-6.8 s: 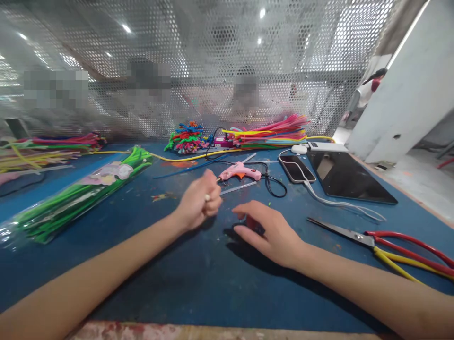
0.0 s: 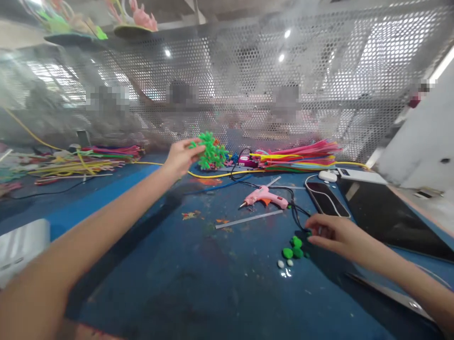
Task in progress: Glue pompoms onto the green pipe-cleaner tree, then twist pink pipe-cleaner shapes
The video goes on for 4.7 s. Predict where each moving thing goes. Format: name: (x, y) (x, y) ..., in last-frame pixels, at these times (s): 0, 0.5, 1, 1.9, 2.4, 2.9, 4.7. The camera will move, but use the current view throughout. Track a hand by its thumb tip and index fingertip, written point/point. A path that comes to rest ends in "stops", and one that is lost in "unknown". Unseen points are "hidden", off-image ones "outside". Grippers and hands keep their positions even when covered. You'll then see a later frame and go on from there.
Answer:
bright green pipe-cleaner snowflake: (209, 151) (271, 232) (305, 255) (273, 246) (280, 258) (288, 277) (190, 170)
left hand: (204, 148)/(202, 143) (273, 224)/(269, 219) (308, 249)/(300, 243) (285, 254)/(270, 251) (279, 255)/(276, 258) (292, 275)/(296, 271) (193, 168)/(189, 173)
right hand: (308, 238)/(305, 233) (312, 254)/(309, 251) (324, 248)/(325, 249) (315, 241)/(313, 237) (320, 241)/(314, 238) (301, 284)/(295, 280) unknown

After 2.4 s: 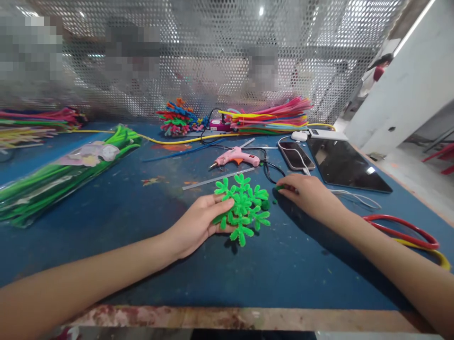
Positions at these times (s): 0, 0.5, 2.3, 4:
bright green pipe-cleaner snowflake: (241, 207) (246, 221) (137, 130) hidden
left hand: (238, 203)/(236, 207) (248, 217)/(254, 214) (138, 125)/(133, 131) (175, 106)/(173, 105)
right hand: (281, 190)/(277, 189) (257, 224)/(252, 221) unknown

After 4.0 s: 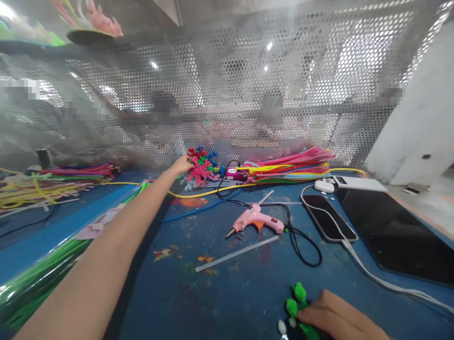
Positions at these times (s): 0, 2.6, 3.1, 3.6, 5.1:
green pipe-cleaner snowflake: (204, 161) (204, 161) (213, 190) (234, 253) outside
pink pipe-cleaner snowflake: (198, 171) (196, 170) (187, 177) stops
left hand: (199, 160)/(198, 158) (191, 172)/(189, 172) unknown

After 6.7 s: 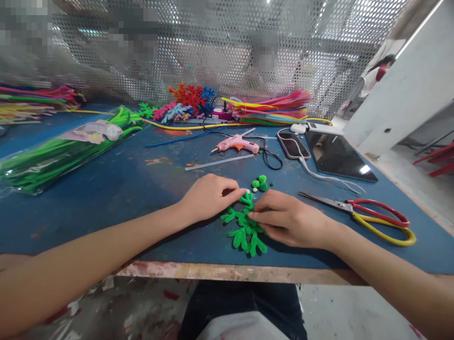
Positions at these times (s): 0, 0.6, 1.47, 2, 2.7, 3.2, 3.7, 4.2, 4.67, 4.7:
bunch of green and white pompoms: (260, 184) (260, 184) (260, 184) (260, 184) (253, 183) (260, 172) (260, 182) stops
green pipe-cleaner snowflake: (248, 225) (247, 228) (254, 224) (254, 222) (250, 225) (219, 194) (218, 196) (217, 202) stops
pink hot glue gun: (236, 144) (236, 144) (236, 144) (236, 144) (236, 144) (236, 144) (232, 143) (260, 136) (260, 168) (260, 169)
left hand: (247, 193)/(232, 204) (251, 213)/(252, 211) (252, 212)/(253, 213) (248, 199)/(252, 198) (242, 224)/(247, 229) (213, 193)/(217, 190) (210, 210)/(215, 210) (205, 237)/(218, 233) stops
right hand: (262, 224)/(250, 224) (260, 218)/(251, 220) (274, 189)/(269, 185) (290, 162)/(288, 162) (256, 188)/(239, 186) (256, 191)/(254, 196) (233, 151)/(242, 149) (259, 155)/(265, 135) (267, 176)/(259, 168) (267, 176)/(259, 169)

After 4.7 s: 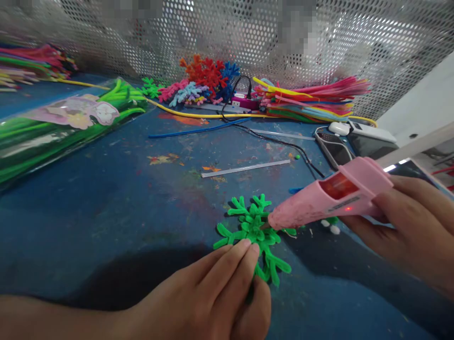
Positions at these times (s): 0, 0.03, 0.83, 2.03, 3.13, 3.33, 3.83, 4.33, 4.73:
dark green pompom: hidden hidden hidden hidden hidden hidden hidden (295, 228) (286, 215)
green pipe-cleaner snowflake: (254, 235) (254, 235) (254, 234) (258, 232) (264, 245) (264, 242) (264, 240) (288, 254) (272, 248)
pink hot glue gun: (336, 195) (335, 195) (327, 193) (322, 159) (290, 154) stops
left hand: (246, 305)/(263, 294) (246, 306)/(263, 294) (249, 298)/(262, 286) (253, 302)/(267, 282) (270, 216)/(274, 215) (274, 215)/(278, 218) (268, 217)/(275, 223) (286, 229)/(289, 229) (260, 225)/(259, 213)
right hand: (342, 206)/(338, 196) (342, 206)/(338, 196) (342, 207)/(336, 195) (320, 185)/(352, 188) (304, 249)/(292, 248) (295, 254)/(283, 253) (292, 255)/(280, 254) (303, 240)/(296, 230) (300, 223)/(289, 215)

